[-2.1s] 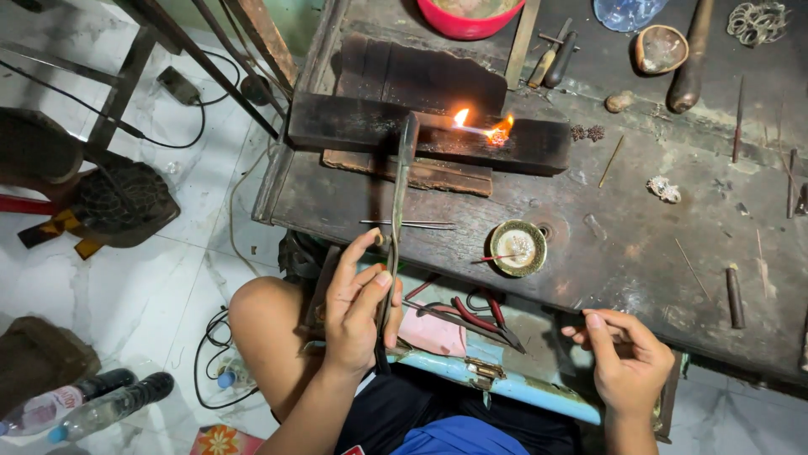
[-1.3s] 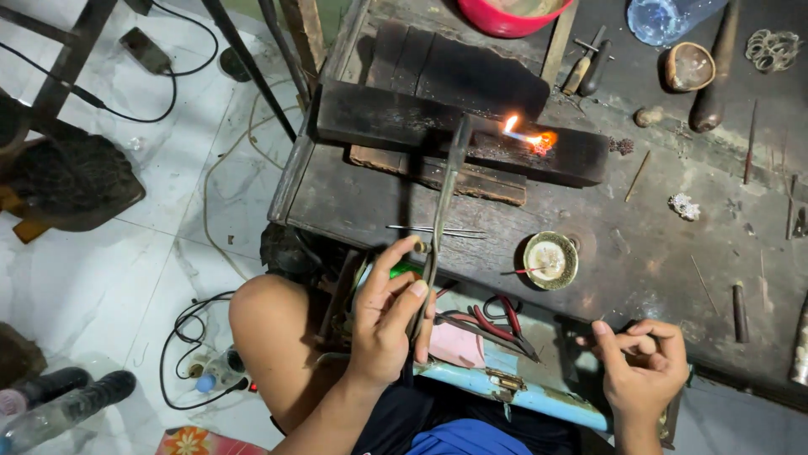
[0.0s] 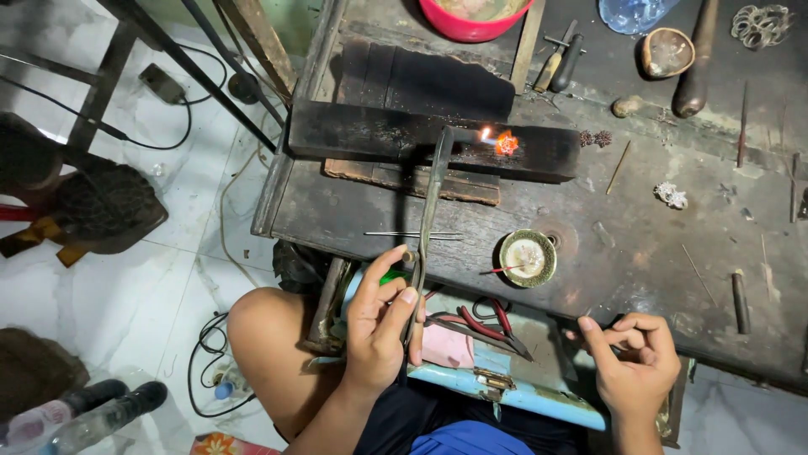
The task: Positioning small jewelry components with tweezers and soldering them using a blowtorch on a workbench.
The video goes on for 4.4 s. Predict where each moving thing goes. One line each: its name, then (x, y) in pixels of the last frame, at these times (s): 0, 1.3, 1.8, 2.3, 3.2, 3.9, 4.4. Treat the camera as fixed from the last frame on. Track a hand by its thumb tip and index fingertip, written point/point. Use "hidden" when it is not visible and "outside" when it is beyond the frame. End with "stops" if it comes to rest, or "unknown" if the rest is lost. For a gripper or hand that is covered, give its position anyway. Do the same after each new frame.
metal blowtorch: (428, 221) (536, 261) (542, 268) (536, 260) (532, 255) (173, 214) (143, 80)
left hand: (406, 290)/(407, 249) (481, 332)/(521, 312) (477, 345)/(524, 320) (483, 331)/(519, 312) (479, 329)/(516, 306) (233, 303)/(200, 279) (142, 98)/(138, 66)

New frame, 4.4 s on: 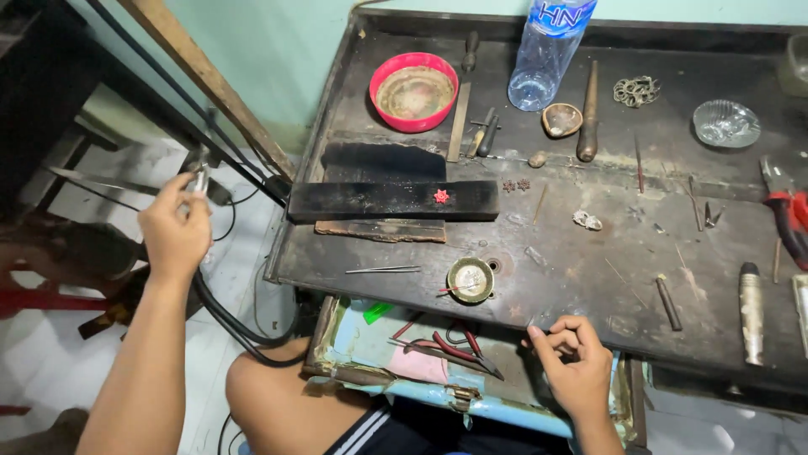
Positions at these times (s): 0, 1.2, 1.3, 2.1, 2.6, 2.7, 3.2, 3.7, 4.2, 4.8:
thin metal tweezers: (384, 269) (384, 269) (384, 269) (392, 251) (410, 201) (407, 198) (395, 198) (413, 201) stops
light blue workbench drawer: (467, 360) (467, 360) (461, 363) (460, 374) (460, 383) stops
left hand: (195, 194)/(195, 176) (250, 238)/(249, 231) (235, 255)/(227, 252) (383, 239)/(389, 238) (396, 202)/(402, 199) (388, 203)/(393, 201) (387, 206)/(383, 204) (400, 203)/(404, 204) (398, 204)/(404, 204) (395, 208)/(402, 206)
right hand: (535, 331)/(553, 338) (485, 384)/(491, 376) (466, 439)/(476, 396) unknown

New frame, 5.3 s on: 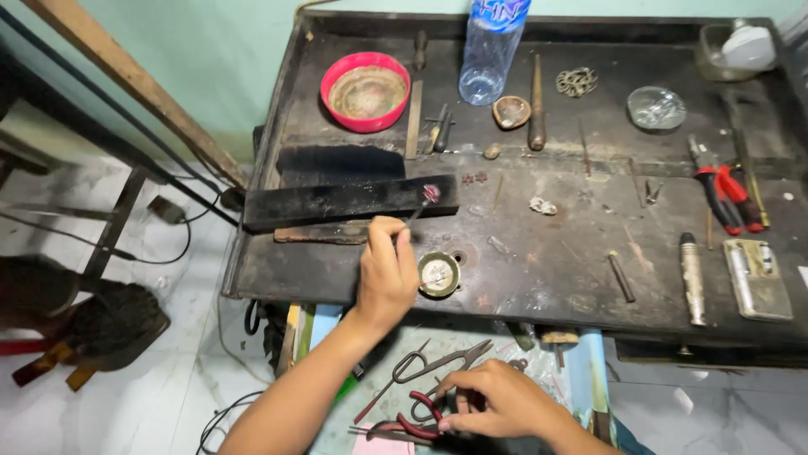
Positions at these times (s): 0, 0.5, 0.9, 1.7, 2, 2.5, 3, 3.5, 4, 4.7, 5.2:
thin metal tweezers: (412, 219) (457, 241) (538, 275) (537, 266) (495, 264) (532, 249) (513, 262) (514, 280) (505, 280) (473, 244) (459, 233)
small flower-shaped jewelry piece: (431, 193) (465, 196) (484, 218) (515, 253) (514, 241) (506, 181) (517, 186) (541, 209) (518, 208) (499, 236) (492, 233)
left hand: (401, 235)/(402, 231) (457, 249)/(460, 253) (526, 272)/(526, 283) (536, 272)/(531, 295) (509, 249)/(501, 253) (525, 248)/(523, 260) (509, 255)/(520, 256) (513, 281)/(520, 287) (501, 273)/(504, 282) (452, 237)/(446, 254) (446, 227)/(445, 237)
right hand: (438, 426)/(440, 401) (439, 431)/(440, 404) (453, 414)/(444, 390) unknown

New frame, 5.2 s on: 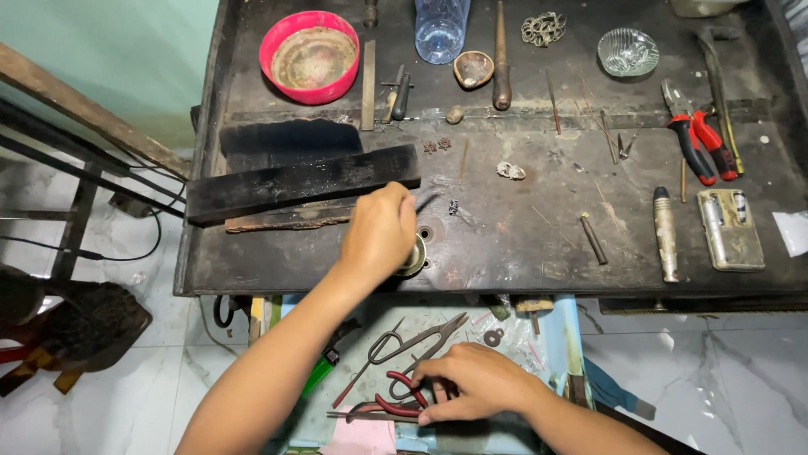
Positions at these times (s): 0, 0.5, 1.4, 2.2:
thin metal tweezers: (422, 206) (416, 209) (421, 218) (443, 153)
small flower-shaped jewelry piece: (453, 207) (453, 207) (431, 210) (451, 156)
left hand: (407, 201)/(408, 211) (406, 214)/(397, 219) (407, 226)/(402, 232) (420, 170)/(428, 173)

